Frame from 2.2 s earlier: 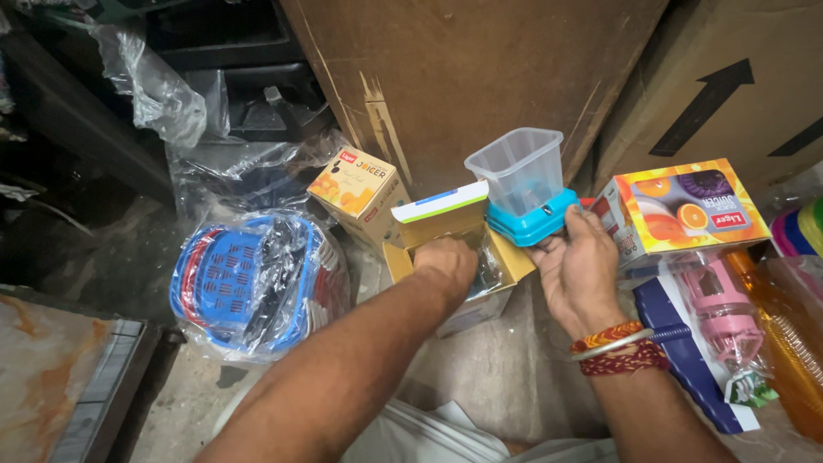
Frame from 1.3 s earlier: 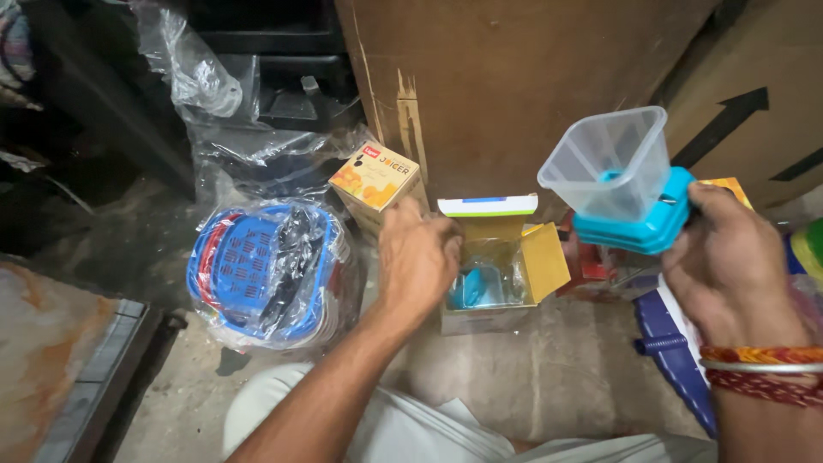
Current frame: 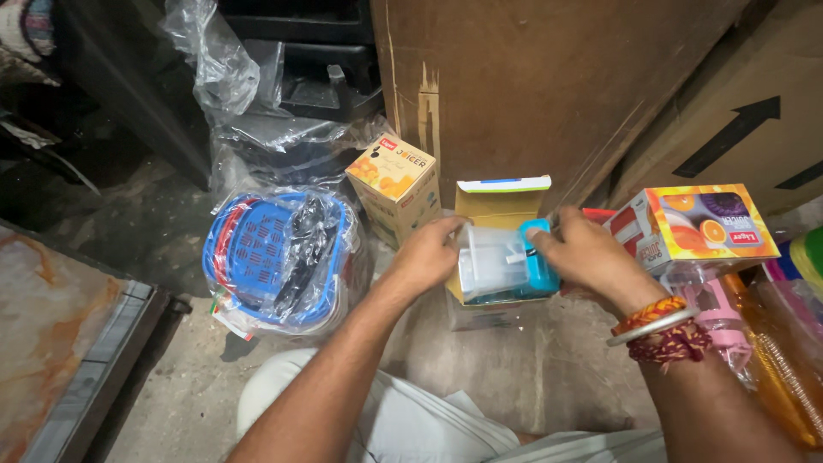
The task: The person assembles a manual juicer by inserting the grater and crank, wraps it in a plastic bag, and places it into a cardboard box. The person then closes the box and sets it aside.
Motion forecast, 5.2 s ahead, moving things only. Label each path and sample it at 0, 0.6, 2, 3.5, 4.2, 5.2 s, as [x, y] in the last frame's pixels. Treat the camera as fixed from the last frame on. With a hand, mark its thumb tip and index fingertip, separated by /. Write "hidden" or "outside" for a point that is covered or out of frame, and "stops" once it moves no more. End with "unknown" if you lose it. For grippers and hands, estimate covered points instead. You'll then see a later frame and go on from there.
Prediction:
clear plastic cutter container with teal base: [507, 261] [484, 270] [496, 270] [503, 267] [501, 270] [499, 276]
right hand: [537, 234]/[561, 234] [497, 279]/[497, 249] [540, 247]/[535, 222] [519, 257]/[543, 229] [513, 269]/[540, 251] [509, 279]/[541, 254]

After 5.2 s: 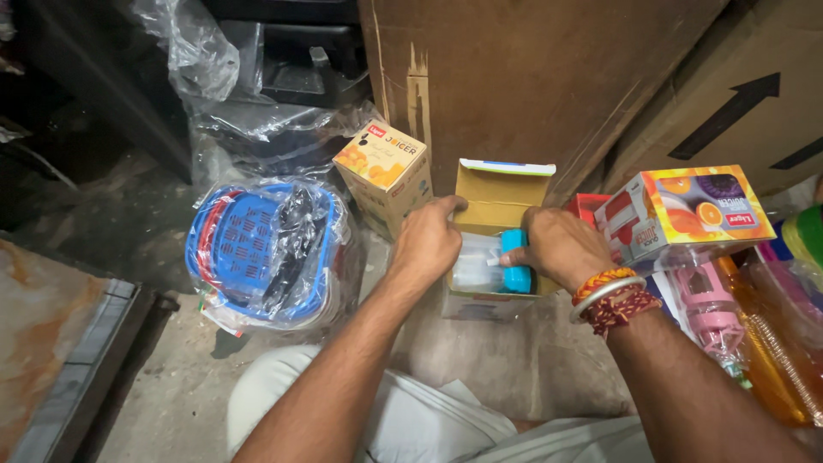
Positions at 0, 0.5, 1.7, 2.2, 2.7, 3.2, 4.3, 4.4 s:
left hand: [443, 226]/[461, 201] [444, 225]/[463, 199] [480, 236]/[460, 205] [483, 269]/[480, 242] [479, 300]/[484, 252] [482, 284]/[493, 243] [491, 232]/[450, 214] [498, 230]/[463, 222]
right hand: [502, 266]/[533, 239] [503, 265]/[538, 246] [513, 283]/[507, 250] [519, 277]/[530, 239] [516, 293]/[519, 244] [519, 289]/[510, 248] [526, 224]/[513, 235] [521, 229]/[521, 239]

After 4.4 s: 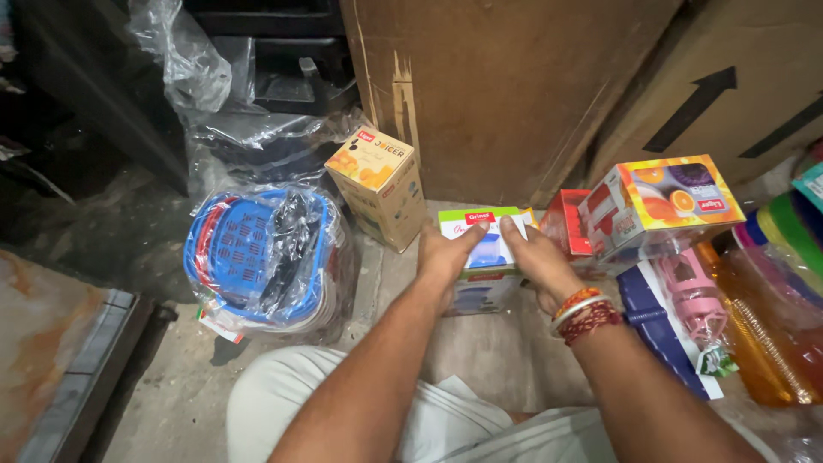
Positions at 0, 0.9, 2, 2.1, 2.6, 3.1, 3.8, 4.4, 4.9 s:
white and green onion cutter box: [486, 257] [469, 265] [472, 261] [469, 259] [466, 238] [272, 221] [267, 213] [252, 201] [252, 201]
tan and yellow Liger juicer box: [377, 184] [377, 184] [377, 184] [377, 184] [377, 184] [377, 184] [377, 184] [377, 184] [410, 175]
left hand: [486, 223]/[452, 218] [467, 226]/[442, 220] [445, 246]/[440, 230] [452, 251]/[439, 225] [477, 251]/[452, 171] [322, 156]/[268, 86] [319, 164]/[260, 100] [385, 130]/[350, 96] [417, 203]/[397, 155]
right hand: [508, 222]/[510, 232] [469, 255]/[492, 210] [490, 287]/[472, 217] [486, 290]/[475, 216] [489, 264]/[482, 174] [473, 247]/[479, 196] [473, 261]/[478, 219] [471, 260]/[472, 219] [474, 250]/[479, 203]

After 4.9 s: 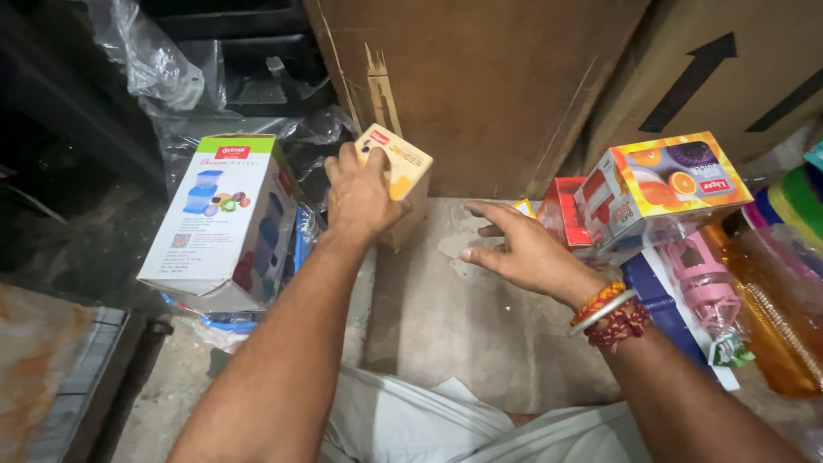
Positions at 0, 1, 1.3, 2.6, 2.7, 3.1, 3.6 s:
tan and yellow Liger juicer box: [393, 180] [476, 212] [470, 215] [470, 221] [472, 216] [456, 213] [454, 225]
left hand: [406, 207]/[381, 159] [471, 265]/[433, 167] [464, 263]/[433, 175] [464, 266]/[443, 181] [466, 264]/[441, 177] [448, 259]/[429, 183] [423, 200]/[412, 199]
right hand: [464, 256]/[469, 204] [493, 260]/[496, 179] [500, 238]/[483, 177] [493, 267]/[528, 176] [487, 267]/[533, 173] [478, 257]/[506, 174] [435, 278]/[456, 215]

